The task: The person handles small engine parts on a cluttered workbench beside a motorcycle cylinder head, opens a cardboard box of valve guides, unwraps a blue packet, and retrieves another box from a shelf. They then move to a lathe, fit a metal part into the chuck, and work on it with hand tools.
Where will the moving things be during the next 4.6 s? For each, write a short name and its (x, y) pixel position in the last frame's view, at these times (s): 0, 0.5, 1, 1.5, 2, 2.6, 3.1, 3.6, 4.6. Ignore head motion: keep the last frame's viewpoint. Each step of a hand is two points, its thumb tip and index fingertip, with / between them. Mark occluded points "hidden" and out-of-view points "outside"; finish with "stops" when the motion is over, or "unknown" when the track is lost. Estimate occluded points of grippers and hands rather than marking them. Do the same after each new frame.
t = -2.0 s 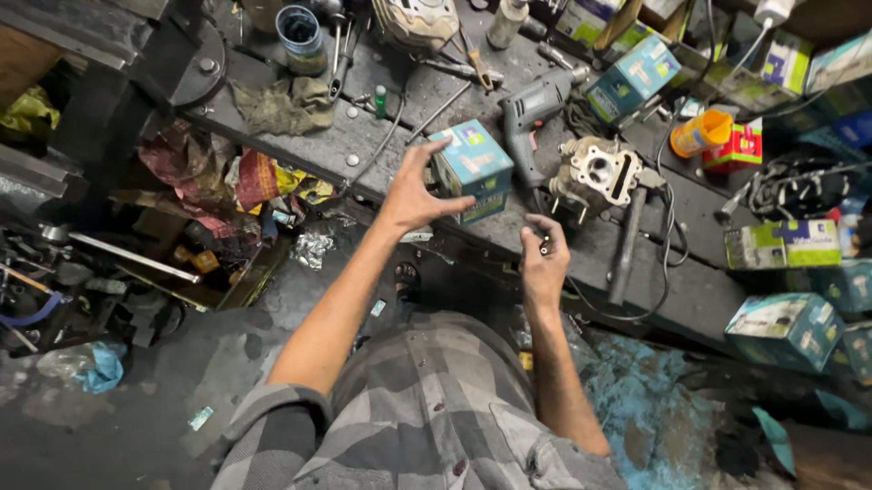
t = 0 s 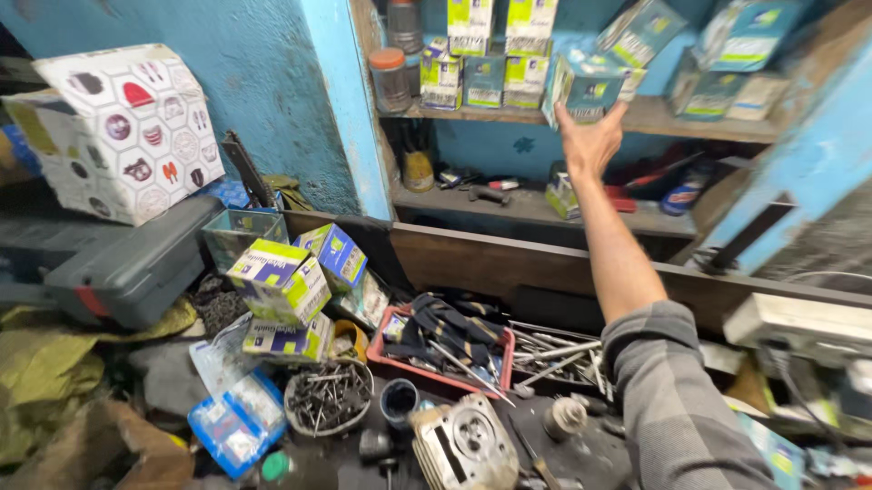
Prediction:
teal cardboard parts box: (589, 86) (572, 77) (572, 93) hidden hidden hidden hidden hidden hidden
right hand: (555, 98)/(617, 89) (566, 107)/(573, 87) (471, 372)/(461, 366) outside outside outside outside outside outside

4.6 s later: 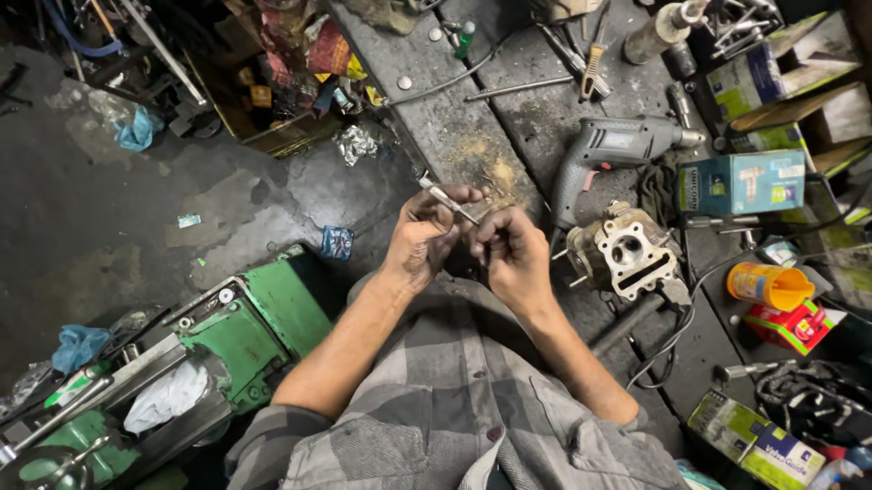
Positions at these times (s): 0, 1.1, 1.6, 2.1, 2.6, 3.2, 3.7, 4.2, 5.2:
thin steel engine valve: (465, 214) (478, 278) (447, 306) (264, 241) outside outside outside outside outside
small metal valve guide: (440, 195) (434, 262) hidden hidden hidden hidden hidden hidden hidden
left hand: (449, 215)/(459, 194) (439, 264)/(447, 256) (386, 310)/(410, 299) (244, 259)/(235, 245) outside/(1, 194) outside outside outside outside
right hand: (492, 224)/(487, 234) (526, 296)/(519, 311) (502, 293)/(497, 322) (304, 229)/(305, 250) (11, 207)/outside outside outside outside outside

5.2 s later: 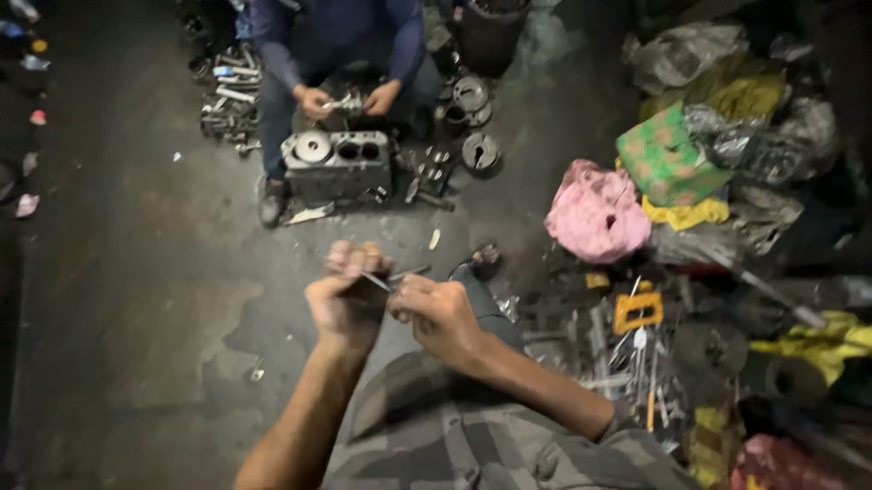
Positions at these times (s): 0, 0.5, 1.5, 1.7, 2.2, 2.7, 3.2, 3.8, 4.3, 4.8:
thin steel engine valve: (377, 282) (606, 22) outside outside outside outside outside outside outside outside
left hand: (366, 285)/(363, 271) (598, 4)/outside outside outside outside outside outside outside outside outside
right hand: (413, 304)/(399, 306) (619, 72)/(618, 56) outside outside outside outside outside outside outside outside

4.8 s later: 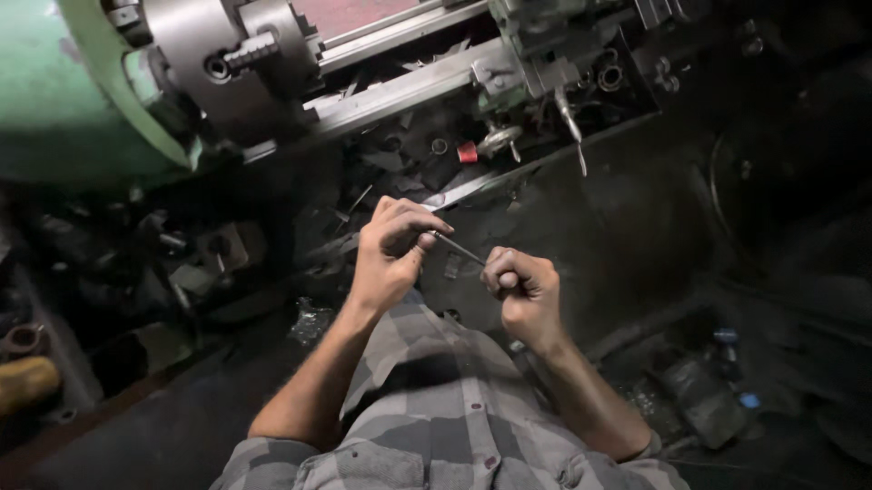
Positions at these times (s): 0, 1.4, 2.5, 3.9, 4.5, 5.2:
thin steel engine valve: (461, 249) (331, 52) hidden (352, 205) hidden hidden
small metal valve guide: hidden hidden hidden (451, 163) (421, 102) (328, 33)
T-handle steel chuck key: hidden hidden hidden (301, 222) (301, 67) (266, 42)
left hand: (432, 240)/(442, 228) (355, 48)/(341, 55) (254, 71)/outside (343, 218)/(335, 208) (264, 79)/(258, 42) (210, 63)/(211, 6)
right hand: (509, 275)/(496, 284) (394, 79)/(393, 67) outside (451, 167)/(449, 170) (430, 117)/(421, 108) (345, 51)/(339, 47)

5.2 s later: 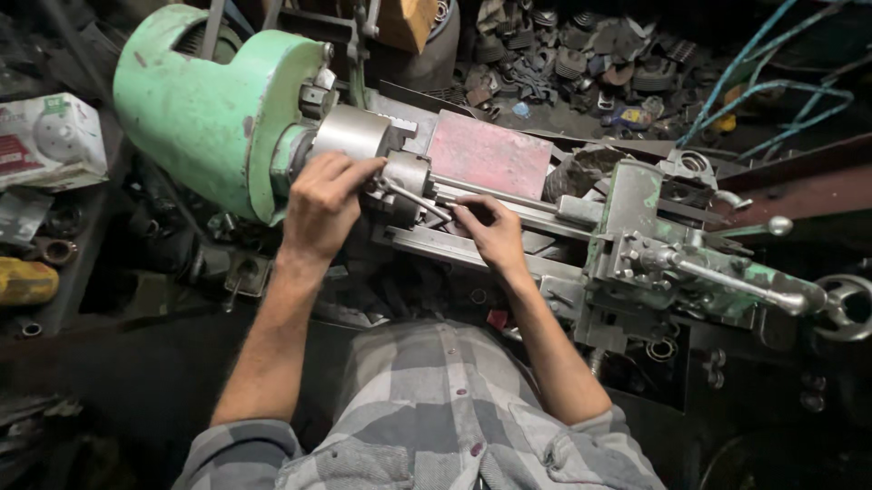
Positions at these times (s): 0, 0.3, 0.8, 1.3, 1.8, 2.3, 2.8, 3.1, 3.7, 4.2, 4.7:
T-handle steel chuck key: (398, 191) (389, 187) (390, 182) (402, 201) (395, 193) (387, 185) (408, 217) (421, 236) (445, 271) (520, 233) (512, 242)
round steel lathe chuck: (362, 157) (362, 157) (362, 157) (362, 157) (362, 157) (355, 151) (360, 176) stops
left hand: (346, 182)/(376, 156) (352, 197)/(364, 167) (407, 206)/(391, 175) (379, 230)/(403, 229) (372, 193)/(380, 170) (379, 178)/(391, 153) (450, 242)/(457, 219) (450, 226)/(447, 214) (271, 290)/(229, 261) (277, 269)/(238, 249) (307, 210)/(300, 194)
right hand: (458, 210)/(457, 201) (444, 205)/(445, 195) (440, 204)/(441, 196) (439, 204)/(442, 195) (468, 203)/(474, 186) (378, 212)/(402, 173) (360, 285)/(364, 261) (349, 271)/(354, 251) (436, 279)/(433, 264) (510, 240)/(515, 231) (513, 248)/(516, 240)

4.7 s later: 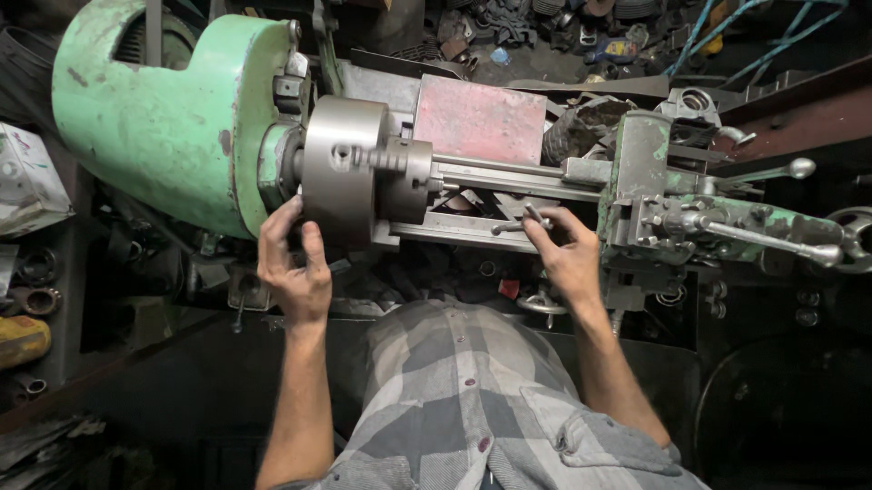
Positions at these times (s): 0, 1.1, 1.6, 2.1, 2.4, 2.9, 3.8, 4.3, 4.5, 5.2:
T-handle steel chuck key: (529, 220) (477, 172) (481, 178) (470, 180) (475, 182) (470, 186) (507, 170) (520, 178) stops
left hand: (309, 222)/(298, 205) (321, 237)/(312, 219) (318, 229)/(308, 210) (317, 225)/(310, 207) (309, 232)/(302, 216) (281, 295)/(229, 269) (284, 286)/(229, 272) (313, 247)/(294, 232) (309, 236)/(288, 213) (325, 142)/(283, 127)
right hand: (528, 224)/(530, 215) (478, 194)/(477, 173) (479, 200)/(476, 179) (478, 198)/(477, 180) (478, 198)/(475, 185) (471, 199)/(472, 186) (499, 182)/(500, 166) (513, 190)/(514, 177) stops

